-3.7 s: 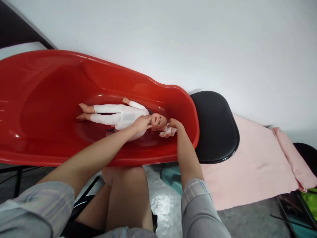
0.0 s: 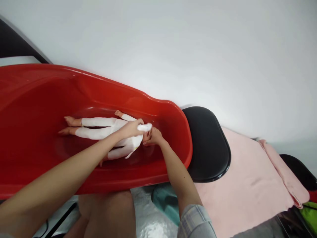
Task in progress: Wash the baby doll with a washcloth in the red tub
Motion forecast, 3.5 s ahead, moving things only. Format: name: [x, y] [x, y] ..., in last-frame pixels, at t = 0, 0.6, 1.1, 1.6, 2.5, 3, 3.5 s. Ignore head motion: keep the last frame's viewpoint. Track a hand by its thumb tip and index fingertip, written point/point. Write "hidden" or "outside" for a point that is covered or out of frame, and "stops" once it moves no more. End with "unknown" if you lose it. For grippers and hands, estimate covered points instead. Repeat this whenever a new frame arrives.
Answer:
small white washcloth: [140, 133] [132, 126] [128, 124] [122, 123] [135, 126] [132, 124] [128, 122]
left hand: [142, 127]/[140, 122] [140, 133]/[143, 131] unknown

